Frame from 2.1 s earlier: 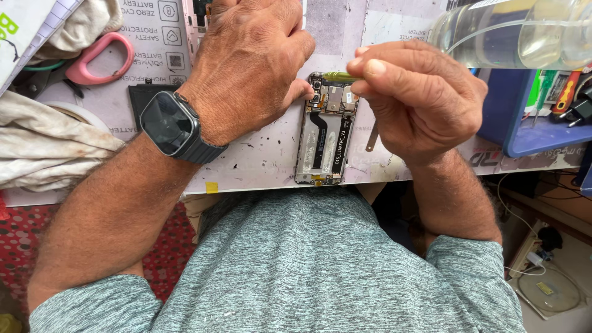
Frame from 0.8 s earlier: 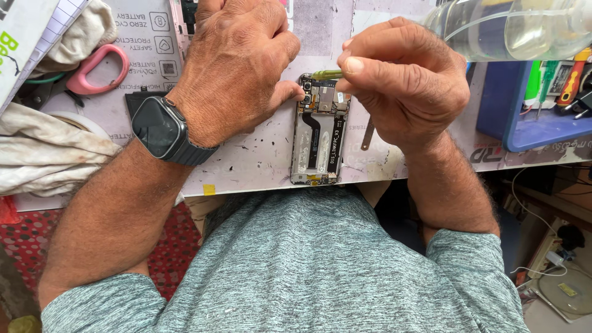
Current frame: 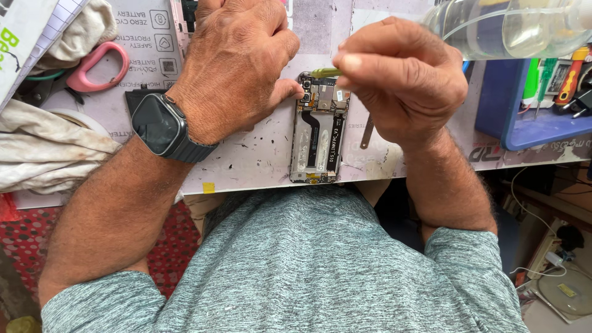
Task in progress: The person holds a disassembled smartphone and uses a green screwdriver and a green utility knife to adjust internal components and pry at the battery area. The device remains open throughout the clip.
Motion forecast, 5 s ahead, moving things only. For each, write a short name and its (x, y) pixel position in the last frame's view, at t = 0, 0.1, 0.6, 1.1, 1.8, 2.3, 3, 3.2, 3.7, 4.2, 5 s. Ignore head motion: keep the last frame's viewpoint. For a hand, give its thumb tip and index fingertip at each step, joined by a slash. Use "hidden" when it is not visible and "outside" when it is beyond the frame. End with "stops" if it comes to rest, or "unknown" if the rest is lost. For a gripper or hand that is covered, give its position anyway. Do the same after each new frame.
green screwdriver: (335, 72) (334, 73) (332, 74) (335, 72) (331, 76) (325, 79) (323, 78) (327, 74) (327, 74) (322, 78) (331, 77)
left hand: (298, 94)/(286, 50) (298, 93)/(287, 50) (298, 94)/(284, 51) (296, 93)/(284, 51) (299, 93)/(282, 56) (296, 94)/(284, 51) (298, 93)/(287, 56) (299, 94)/(287, 56) (295, 92)/(285, 57) (295, 96)/(282, 64) (284, 80)/(287, 60)
right hand: (337, 84)/(345, 63) (337, 88)/(346, 65) (332, 85)/(342, 68) (336, 78)/(343, 66) (335, 85)/(343, 70) (330, 92)/(335, 77) (331, 91)/(334, 76) (332, 84)/(334, 72) (333, 83)/(334, 63) (331, 84)/(332, 68) (331, 76)/(338, 60)

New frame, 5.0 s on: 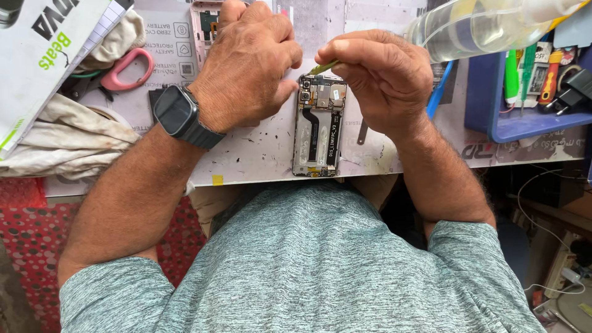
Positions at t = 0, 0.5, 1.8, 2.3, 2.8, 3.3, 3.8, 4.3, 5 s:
green screwdriver: (329, 66) (336, 63) (365, 68) (363, 66) (357, 69) (345, 72) stops
left hand: (291, 81)/(294, 63) (296, 77)/(307, 45) (303, 74)/(303, 58) (308, 88)/(303, 72) (305, 91)/(304, 73) (304, 89)/(305, 72) (307, 75)/(312, 57) (300, 64)/(313, 56) (300, 63)/(314, 47)
right hand: (329, 66)/(334, 51) (346, 67)/(356, 42) (371, 76)/(406, 51) (367, 72)/(394, 46) (361, 77)/(379, 54) (345, 84)/(349, 68) (348, 84)/(356, 68) (345, 90)/(355, 68) (348, 85)/(356, 69)

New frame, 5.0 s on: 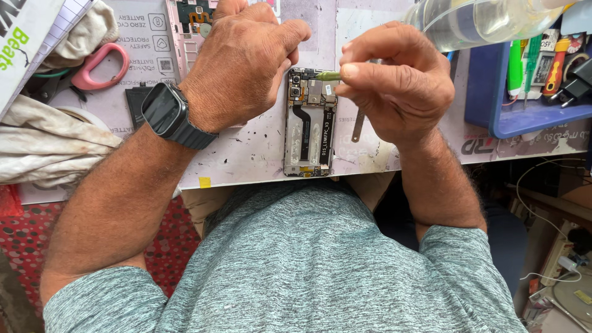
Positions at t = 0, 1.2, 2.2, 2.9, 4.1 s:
left hand: (286, 59)/(300, 40) (294, 70)/(298, 53) (295, 70)/(300, 51) (294, 69)/(296, 54) (290, 67)/(297, 43)

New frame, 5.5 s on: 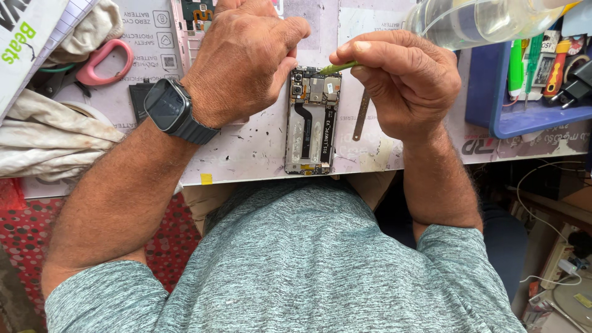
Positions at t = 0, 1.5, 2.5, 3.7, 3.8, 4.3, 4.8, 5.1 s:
green screwdriver: (342, 67) (346, 63) (370, 52) (347, 59) (345, 60) (345, 60) (342, 61) (333, 65)
disassembled smartphone: (313, 120) (312, 120) (304, 118) stops
left hand: (292, 59)/(300, 34) (289, 63)/(300, 49) (288, 58)/(298, 44) (288, 62)/(288, 47) (287, 62)/(290, 47) (287, 60)/(289, 43) (286, 59)/(289, 43) (285, 60)/(287, 48)
right hand: (352, 66)/(354, 49) (356, 61)/(364, 41) (378, 53)/(412, 24) (353, 66)/(383, 36) (348, 66)/(378, 36) (349, 66)/(377, 39) (344, 69)/(364, 39) (336, 83)/(352, 53)

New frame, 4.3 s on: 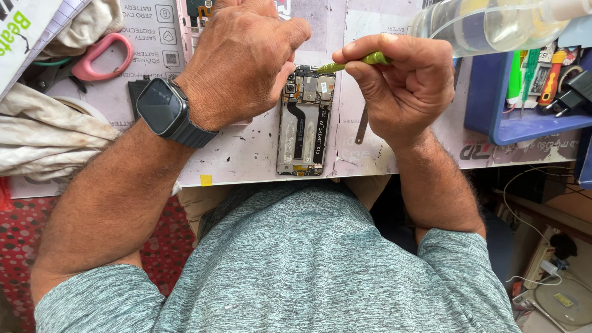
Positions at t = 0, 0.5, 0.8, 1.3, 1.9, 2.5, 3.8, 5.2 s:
green screwdriver: (353, 63) (350, 63) (343, 68) (326, 76) (329, 79) (330, 77) (346, 65) (374, 49)
left hand: (291, 60)/(295, 42) (290, 59)/(295, 42) (289, 60)/(292, 48) (292, 60)/(293, 46) (290, 63)/(294, 50) (291, 61)/(295, 48) (286, 59)/(293, 48) (299, 71)/(299, 66)
right hand: (356, 69)/(388, 43) (352, 72)/(375, 42) (344, 86)/(363, 56) (329, 83)/(333, 64) (332, 87)/(337, 70) (329, 91)/(337, 70) (356, 66)/(368, 36) (385, 51)/(418, 24)

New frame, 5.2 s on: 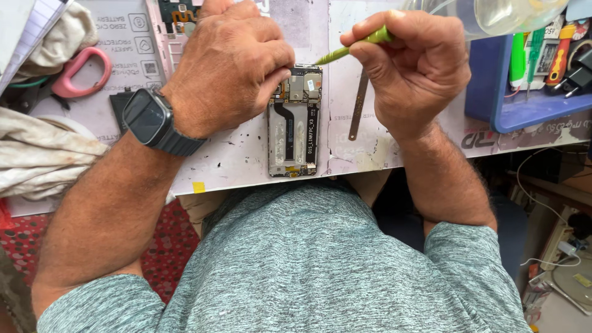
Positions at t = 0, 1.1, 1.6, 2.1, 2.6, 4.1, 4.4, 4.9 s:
green screwdriver: (353, 47) (367, 47) (367, 47) (363, 54) (353, 63) (354, 63) (355, 62) (357, 60)
right hand: (365, 48)/(396, 18) (378, 46)/(411, 19) (376, 46)/(410, 18) (363, 56)/(401, 37) (354, 75)/(373, 50) (361, 69)/(370, 50) (358, 72)/(373, 49) (364, 65)/(374, 45)

